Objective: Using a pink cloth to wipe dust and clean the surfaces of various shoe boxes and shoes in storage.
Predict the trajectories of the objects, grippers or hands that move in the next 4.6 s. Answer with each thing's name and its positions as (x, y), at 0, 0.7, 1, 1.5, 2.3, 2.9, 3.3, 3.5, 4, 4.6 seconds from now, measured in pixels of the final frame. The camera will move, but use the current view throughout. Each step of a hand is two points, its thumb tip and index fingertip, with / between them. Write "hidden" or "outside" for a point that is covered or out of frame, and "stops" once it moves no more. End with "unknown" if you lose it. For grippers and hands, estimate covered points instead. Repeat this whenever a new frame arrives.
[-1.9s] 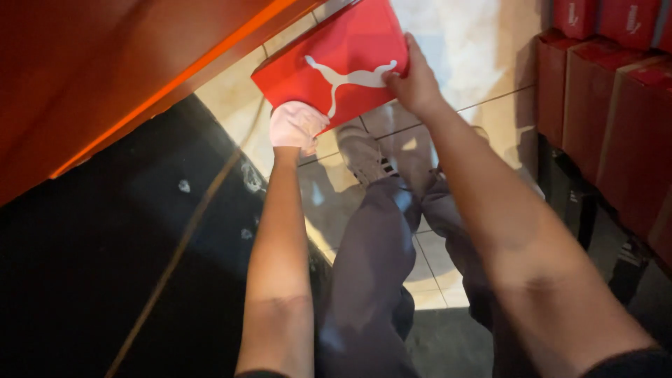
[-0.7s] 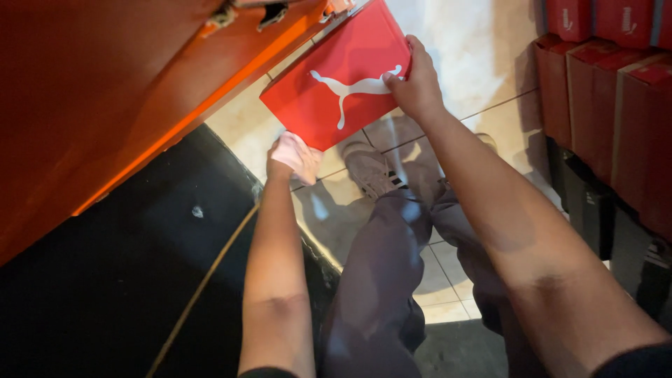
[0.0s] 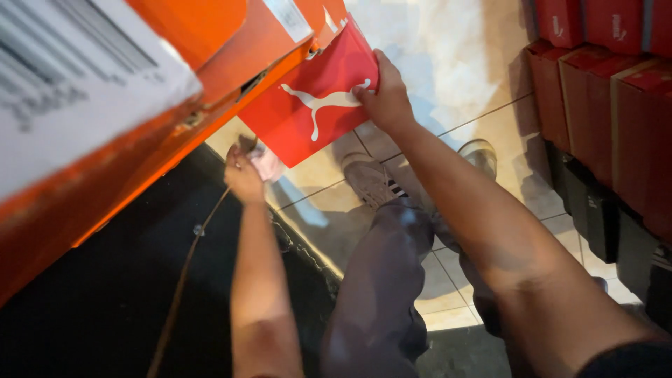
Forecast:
pink cloth: (265, 164) (280, 167) (279, 166) (286, 173) (318, 196) (363, 228) outside hidden hidden hidden
red Puma shoe box: (313, 97) (315, 102) (316, 103) (320, 105) (327, 118) (338, 136) stops
left hand: (239, 154)/(239, 147) (267, 140)/(272, 147) (264, 140)/(268, 145) (275, 142)/(265, 144) (245, 130)/(235, 135) (332, 221)/(341, 217) (438, 287)/(491, 256) outside unknown
right hand: (358, 89)/(378, 51) (350, 88)/(371, 53) (352, 90)/(373, 56) (356, 93)/(374, 58) (364, 88)/(382, 62) (370, 262)/(384, 207) unknown

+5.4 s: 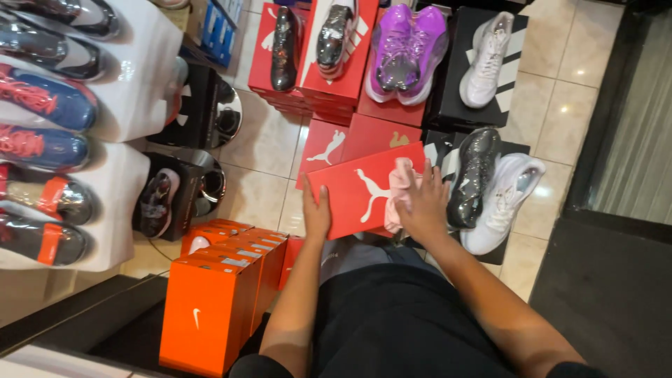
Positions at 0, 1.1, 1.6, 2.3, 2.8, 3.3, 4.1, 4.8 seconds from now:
pink cloth: (400, 194) (393, 161) (364, 172) (360, 158) (409, 158) (419, 205) (351, 240) (362, 251)
red Puma shoe box: (362, 191) (374, 197) (379, 197) (379, 196) (373, 199) (370, 196) (381, 183) (382, 187)
left hand: (324, 187)/(304, 172) (337, 190)/(308, 175) (339, 193)/(308, 178) (333, 195)/(306, 176) (327, 191)/(305, 175) (326, 189)/(301, 176) (333, 192)/(306, 178) (328, 224)/(310, 187)
right hand: (394, 199)/(406, 165) (375, 156)/(384, 146) (344, 156)/(359, 156) (350, 169)/(351, 158) (410, 143)/(419, 138) (412, 207)/(437, 194) (376, 225)/(371, 219) (370, 234)/(367, 232)

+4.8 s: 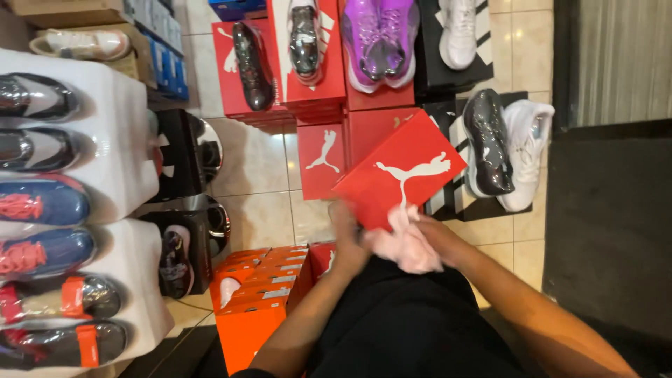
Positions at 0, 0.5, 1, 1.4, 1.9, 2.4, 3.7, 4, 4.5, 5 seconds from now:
pink cloth: (404, 242) (344, 220) (345, 220) (336, 209) (397, 212) (498, 194) (429, 223) (457, 206) (451, 197) (451, 198)
red Puma shoe box: (401, 173) (389, 177) (388, 176) (391, 172) (418, 191) (424, 200) (423, 192) (418, 188) stops
left hand: (373, 229)/(341, 200) (339, 215)/(341, 214) (350, 219)/(354, 215) (345, 212)/(349, 216) (393, 211)/(401, 211) (495, 210)/(504, 185) (432, 248)/(434, 224) (465, 235)/(464, 212) (455, 228)/(453, 214) (456, 225)/(453, 205)
right hand: (408, 223)/(402, 221) (400, 182)/(441, 131) (397, 181)/(439, 129) (407, 173)/(449, 126) (554, 186)/(514, 164) (513, 208)/(506, 199) (501, 199)/(487, 175) (507, 193)/(493, 170) (501, 194)/(491, 174) (498, 195)/(490, 174)

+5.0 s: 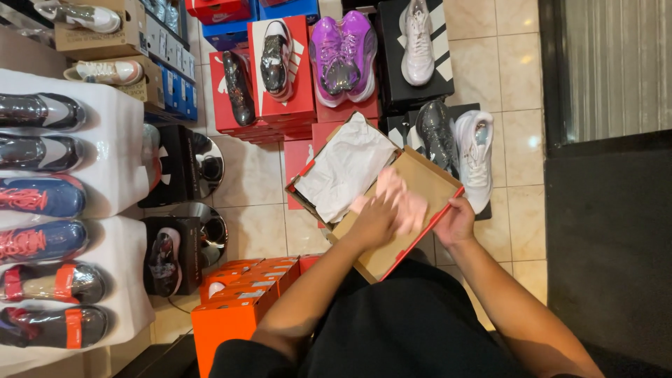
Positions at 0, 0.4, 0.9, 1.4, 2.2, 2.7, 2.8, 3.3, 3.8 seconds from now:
pink cloth: (399, 202) (394, 224) (386, 229) (252, 194) (287, 214) (297, 279) (306, 315) (349, 341) (336, 330)
red Puma shoe box: (370, 192) (367, 193) (363, 188) (330, 167) (332, 169) (329, 214) (329, 247) (338, 296) (328, 294)
left hand: (402, 227)/(402, 209) (394, 252)/(391, 241) (376, 255)/(382, 244) (245, 184)/(256, 187) (288, 182)/(285, 186) (291, 251)/(298, 253) (300, 286)/(307, 286) (334, 325)/(345, 326) (328, 315)/(335, 320)
right hand: (448, 201)/(444, 182) (451, 206)/(447, 188) (454, 209)/(451, 194) (386, 141)/(392, 128) (359, 143)/(369, 135) (358, 194)/(362, 174) (355, 221)/(355, 198) (338, 275)/(336, 254) (328, 277)/(326, 262)

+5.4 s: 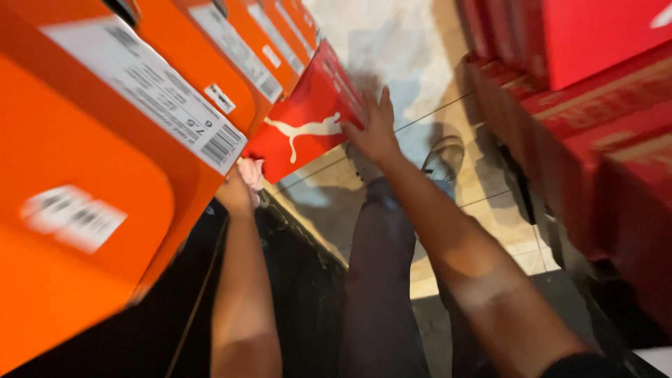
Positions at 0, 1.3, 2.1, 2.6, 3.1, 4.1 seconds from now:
pink cloth: (251, 174) outside outside hidden hidden hidden
red Puma shoe box: (304, 124) (342, 130) stops
red Puma shoe box: (607, 37) outside outside hidden hidden hidden
left hand: (256, 162)/(242, 166) (560, 3)/(510, 1) outside unknown
right hand: (339, 124)/(363, 90) outside outside unknown

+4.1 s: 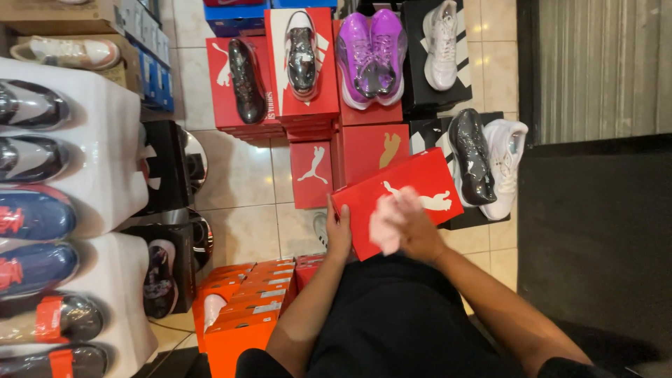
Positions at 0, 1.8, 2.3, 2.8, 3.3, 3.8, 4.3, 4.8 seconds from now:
pink cloth: (392, 220) (404, 187) (426, 168) (429, 162) (445, 185) (442, 146) (418, 191) (421, 204)
red Puma shoe box: (397, 203) (394, 200) (392, 204) (387, 207) (386, 198) (390, 179) (388, 170) (386, 166)
left hand: (346, 204)/(326, 192) (348, 204)/(320, 191) (348, 203)/(325, 191) (341, 203)/(320, 192) (353, 197)/(322, 192) (359, 209)/(339, 196) (377, 185)/(353, 162) (375, 185)/(349, 166)
right hand: (396, 235)/(381, 215) (388, 203)/(392, 188) (416, 181)/(416, 165) (425, 167)/(433, 163) (442, 183)/(443, 182) (441, 147)/(438, 151) (416, 188)/(418, 189) (422, 200)/(423, 200)

